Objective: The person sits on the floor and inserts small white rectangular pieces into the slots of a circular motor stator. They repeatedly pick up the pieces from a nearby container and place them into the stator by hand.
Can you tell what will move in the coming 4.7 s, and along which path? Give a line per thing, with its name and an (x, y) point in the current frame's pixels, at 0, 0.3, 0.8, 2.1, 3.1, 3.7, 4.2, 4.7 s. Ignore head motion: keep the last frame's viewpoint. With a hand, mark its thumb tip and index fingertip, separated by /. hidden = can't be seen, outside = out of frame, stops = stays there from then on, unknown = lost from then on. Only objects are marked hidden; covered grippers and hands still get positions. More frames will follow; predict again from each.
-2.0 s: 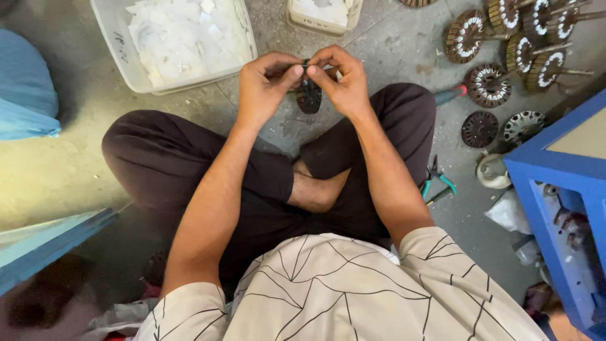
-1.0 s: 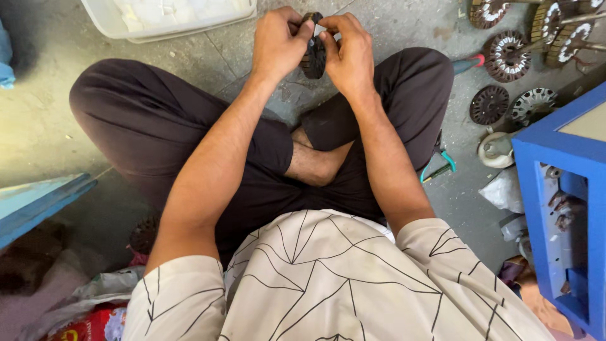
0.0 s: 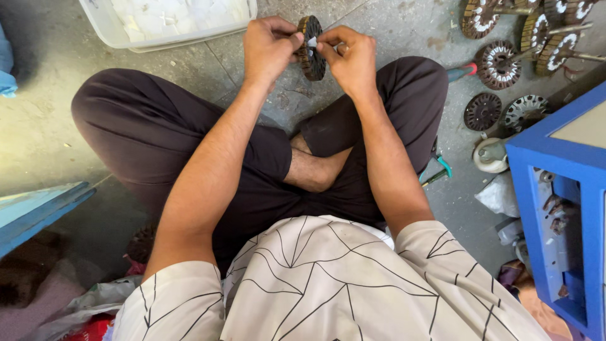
dark slotted motor stator: (312, 48) (309, 56) (307, 65) (322, 84) (326, 101) (329, 102) (333, 110) (328, 102)
bunch of white insulation pieces: hidden hidden hidden (342, 83) (341, 105) (343, 111) (343, 104) hidden
left hand: (299, 34)/(296, 31) (292, 55)/(294, 39) (288, 65)/(293, 49) (331, 80)/(332, 69) (339, 102)/(337, 99) (340, 106)/(339, 103) (345, 95)/(343, 91) (328, 67)/(316, 68)
right hand: (321, 43)/(322, 38) (313, 54)/(315, 49) (311, 63)/(311, 58) (351, 51)/(326, 55) (356, 56)/(328, 73) (355, 61)/(327, 76) (357, 58)/(330, 72) (335, 76)/(336, 78)

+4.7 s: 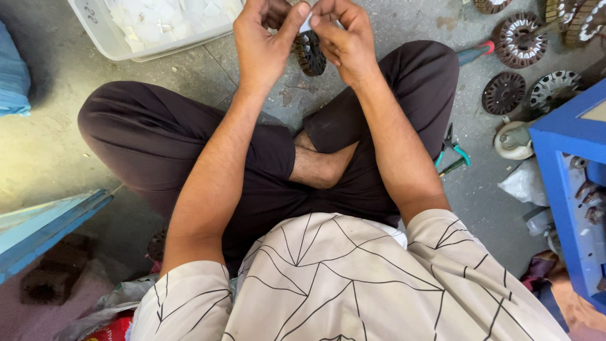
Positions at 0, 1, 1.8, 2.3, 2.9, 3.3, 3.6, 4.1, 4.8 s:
dark slotted motor stator: (309, 49) (310, 52) (311, 42) (305, 36) (308, 39) (305, 42) (306, 43) (308, 39) (302, 42)
left hand: (304, 6)/(291, 10) (297, 29)/(296, 32) (304, 34)/(298, 25) (296, 28)/(294, 19) (289, 38)/(293, 23) (292, 43)/(291, 28) (289, 41)/(290, 28) (291, 37)/(294, 21) (292, 37)/(279, 22)
right hand: (314, 19)/(317, 22) (309, 29)/(313, 25) (317, 27)/(319, 17) (313, 34)/(311, 27) (312, 35)/(312, 28) (310, 41)/(308, 32) (312, 40)/(308, 32) (310, 35)/(311, 29) (305, 31)/(306, 26)

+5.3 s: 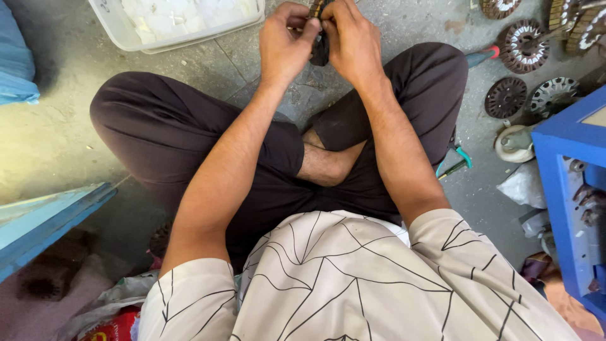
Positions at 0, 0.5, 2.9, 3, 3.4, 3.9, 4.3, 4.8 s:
dark slotted motor stator: (319, 32) (316, 28) outside outside outside outside outside hidden
left hand: (313, 20)/(308, 14) (315, 18)/(309, 26) outside outside outside outside outside outside/(316, 3)

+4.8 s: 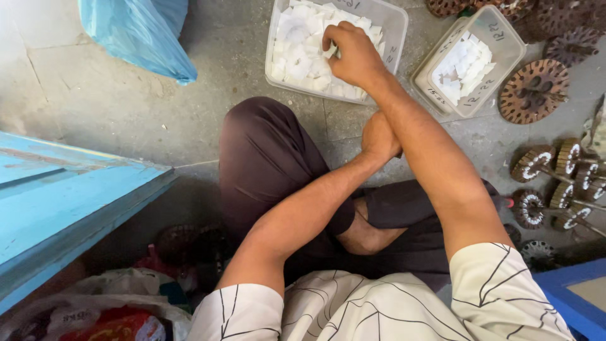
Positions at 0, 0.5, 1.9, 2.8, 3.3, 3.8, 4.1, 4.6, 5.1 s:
dark slotted motor stator: hidden hidden hidden (430, 130) (423, 149) (416, 146) (416, 146) (427, 159) (429, 151)
small white insulation piece: hidden hidden hidden (442, 159) (438, 148) (417, 150) (414, 156) (438, 149) (430, 154)
bunch of white insulation pieces: (330, 51) hidden (494, 130) (444, 175) (446, 176) hidden hidden hidden hidden
left hand: (410, 123)/(401, 124) (411, 122)/(406, 121) (439, 128)/(441, 106) (443, 151)/(443, 146) (437, 143)/(438, 133) (418, 141)/(422, 130) (418, 147)/(422, 140) (440, 150)/(439, 144) (432, 154)/(432, 151)
right hand: (329, 58)/(327, 47) (314, 83)/(318, 59) (513, 97)/(497, 138) (454, 149)/(442, 154) (449, 152)/(436, 141) (421, 156)/(425, 146) (424, 162)/(427, 156) (437, 151)/(440, 148) (429, 151)/(430, 153)

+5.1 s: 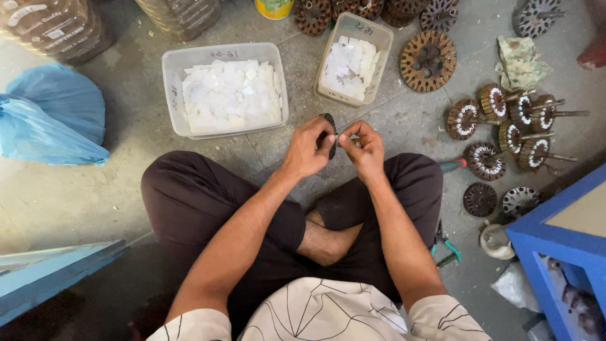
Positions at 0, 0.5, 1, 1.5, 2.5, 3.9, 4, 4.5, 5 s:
dark slotted motor stator: (328, 134) (327, 138) (323, 140) (325, 143) (327, 144) (326, 147) stops
bunch of white insulation pieces: hidden hidden (340, 142) (340, 144) (340, 147) (351, 166) hidden hidden hidden
left hand: (332, 135)/(330, 134) (318, 129)/(319, 119) (317, 139)/(315, 128) (317, 143)/(315, 129) (332, 151)/(334, 127) (323, 133)/(325, 124) (324, 133)/(326, 128) (327, 133)/(326, 130) (325, 142)/(321, 141)
right hand: (340, 136)/(344, 137) (337, 132)/(338, 124) (332, 137)/(331, 132) (331, 144)/(336, 129) (343, 125)/(332, 127) (343, 131)/(350, 144) (338, 134)/(342, 137) (336, 132)/(338, 130) (331, 142)/(332, 135)

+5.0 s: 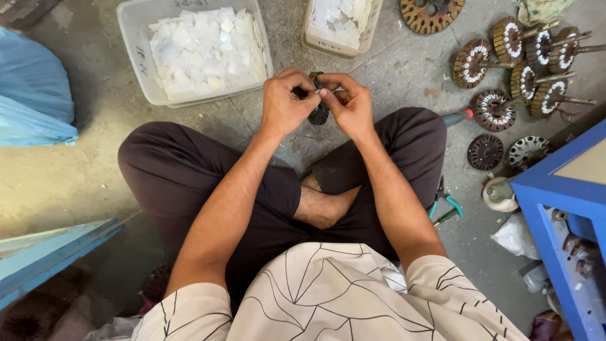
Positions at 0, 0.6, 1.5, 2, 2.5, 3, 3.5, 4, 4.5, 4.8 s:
left hand: (316, 92)/(311, 91) (312, 93)/(309, 89) (299, 94)/(304, 81) (300, 97)/(303, 84) (299, 98)/(302, 85) (311, 97)/(317, 81) (324, 100)/(325, 93) (320, 88)/(319, 86) (313, 84)/(315, 80) (317, 87)/(314, 86)
right hand: (323, 92)/(324, 84) (323, 91)/(322, 85) (323, 94)/(325, 87) (320, 96)/(319, 90) (318, 95)/(318, 90) (328, 95)/(329, 89) (356, 58)/(313, 72) (345, 66)/(323, 77) (325, 86)/(327, 81) (326, 85)/(330, 83)

